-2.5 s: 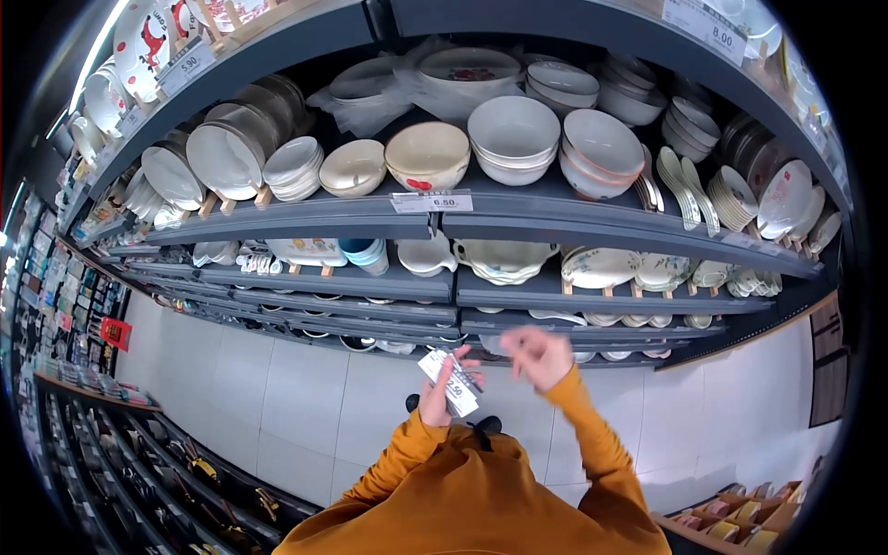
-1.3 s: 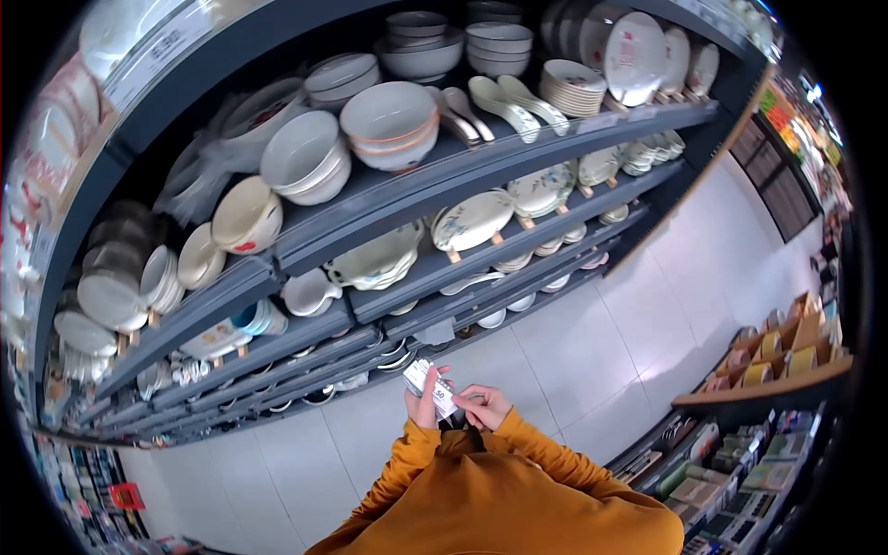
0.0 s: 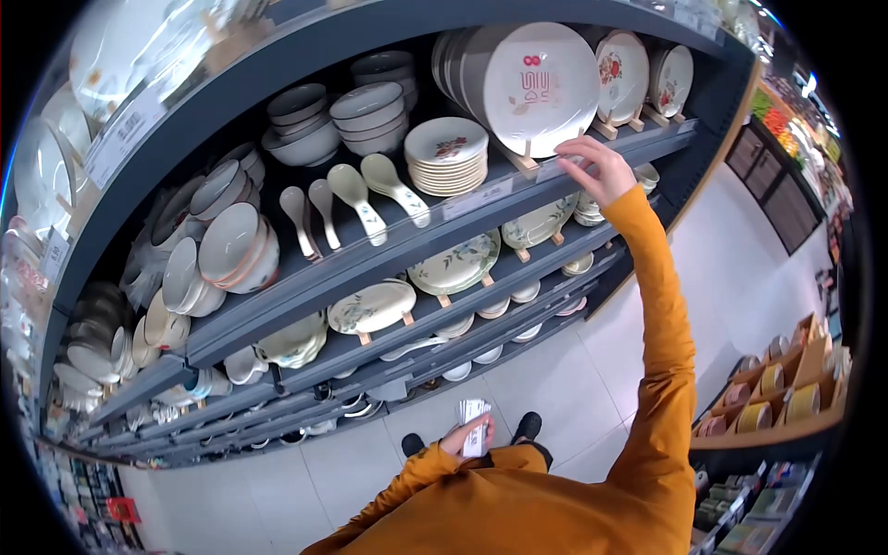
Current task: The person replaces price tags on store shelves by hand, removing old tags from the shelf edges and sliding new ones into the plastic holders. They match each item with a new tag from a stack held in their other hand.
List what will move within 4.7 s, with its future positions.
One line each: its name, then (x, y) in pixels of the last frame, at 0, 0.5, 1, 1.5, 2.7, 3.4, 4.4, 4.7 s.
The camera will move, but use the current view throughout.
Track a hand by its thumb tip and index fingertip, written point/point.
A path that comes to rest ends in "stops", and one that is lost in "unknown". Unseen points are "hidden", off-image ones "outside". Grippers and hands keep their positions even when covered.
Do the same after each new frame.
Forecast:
stack of price tags: (475, 426) (530, 386) (519, 377) (530, 402) (580, 376) (598, 319) (678, 267) (681, 280)
white and grey price tag: (552, 169) (561, 147) (551, 361) hidden hidden hidden hidden hidden
small white price tag: hidden (688, 126) (688, 126) (688, 126) (688, 126) (688, 126) (662, 247) (679, 285)
left hand: (487, 414)/(491, 424) (532, 369)/(541, 375) (508, 358)/(523, 344) (518, 382)/(522, 365) (575, 354)/(574, 350) (603, 302)/(601, 302) (672, 252)/(667, 249) (674, 266)/(669, 265)
right hand: (566, 165)/(563, 152) (568, 145)/(568, 145) (559, 340)/(550, 338) (526, 174)/(521, 171) (618, 220)/(620, 218) (641, 266)/(639, 265) (680, 250)/(678, 246) (692, 273)/(687, 274)

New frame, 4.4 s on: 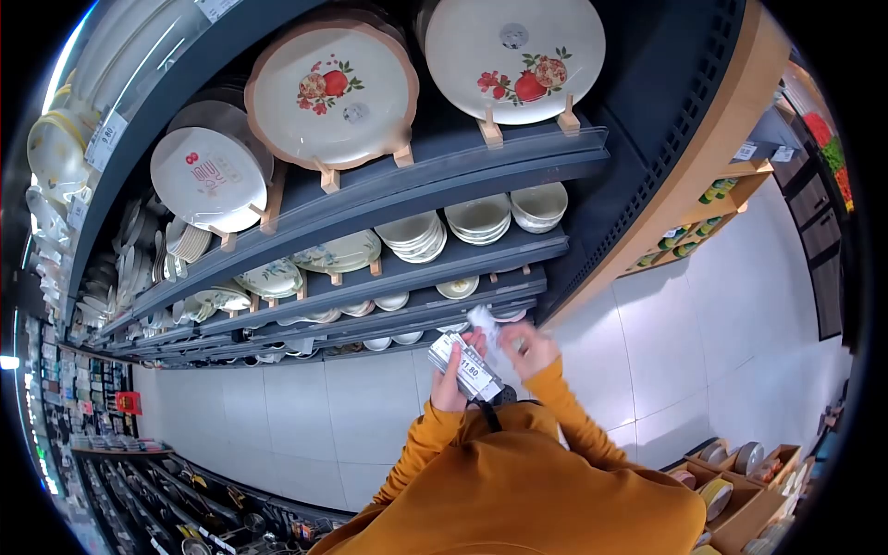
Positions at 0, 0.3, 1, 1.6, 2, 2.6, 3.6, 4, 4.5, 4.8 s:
stack of price tags: (465, 366) (477, 382) (461, 409) (363, 463) (282, 518) (236, 501) (167, 472) (158, 450) (136, 432) (131, 430)
small white price tag: (484, 325) (484, 383) hidden hidden hidden hidden hidden hidden hidden hidden
white 5.00 price tag: hidden hidden (525, 239) (368, 465) hidden hidden hidden hidden hidden hidden
left hand: (456, 345)/(470, 334) (467, 360)/(481, 352) (452, 386)/(465, 381) (336, 450)/(362, 435) (266, 517)/(274, 502) (213, 498)/(219, 486) (158, 469)/(162, 463) (143, 448)/(146, 442) (130, 429)/(134, 425) (121, 426)/(125, 423)
right hand: (505, 340)/(507, 333) (505, 380)/(501, 376) (536, 244)/(541, 244) (366, 461)/(378, 446) (281, 520)/(285, 508) (234, 500)/(245, 497) (167, 475)/(177, 479) (164, 458)/(174, 454) (136, 434)/(144, 436) (136, 431)/(143, 433)

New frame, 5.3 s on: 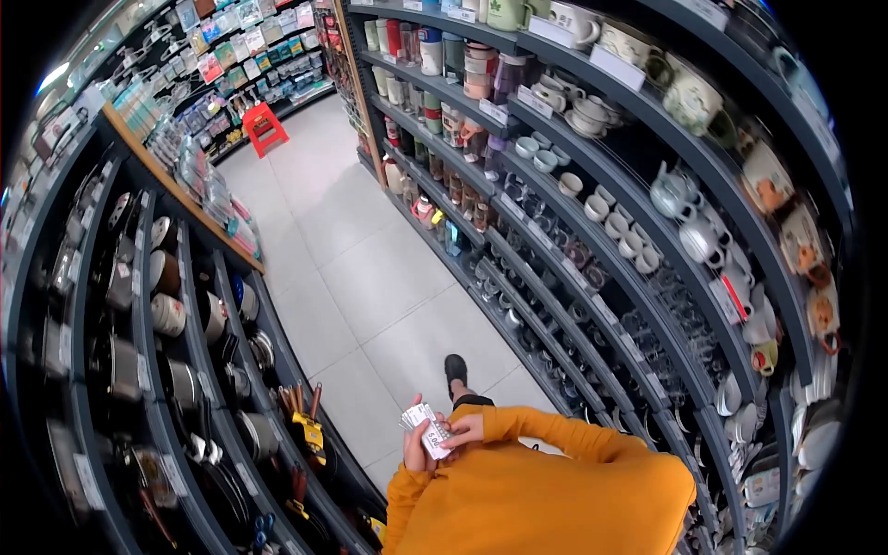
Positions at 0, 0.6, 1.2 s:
stack of price tags: (427, 430) (409, 266) (356, 155)
white 11.80 price tag: (534, 101) (532, 99) (372, 168)
left hand: (425, 421)/(417, 397) (415, 250)/(426, 263) (356, 143)/(369, 149)
right hand: (446, 445)/(449, 446) (543, 96)/(550, 97) (371, 157)/(374, 160)

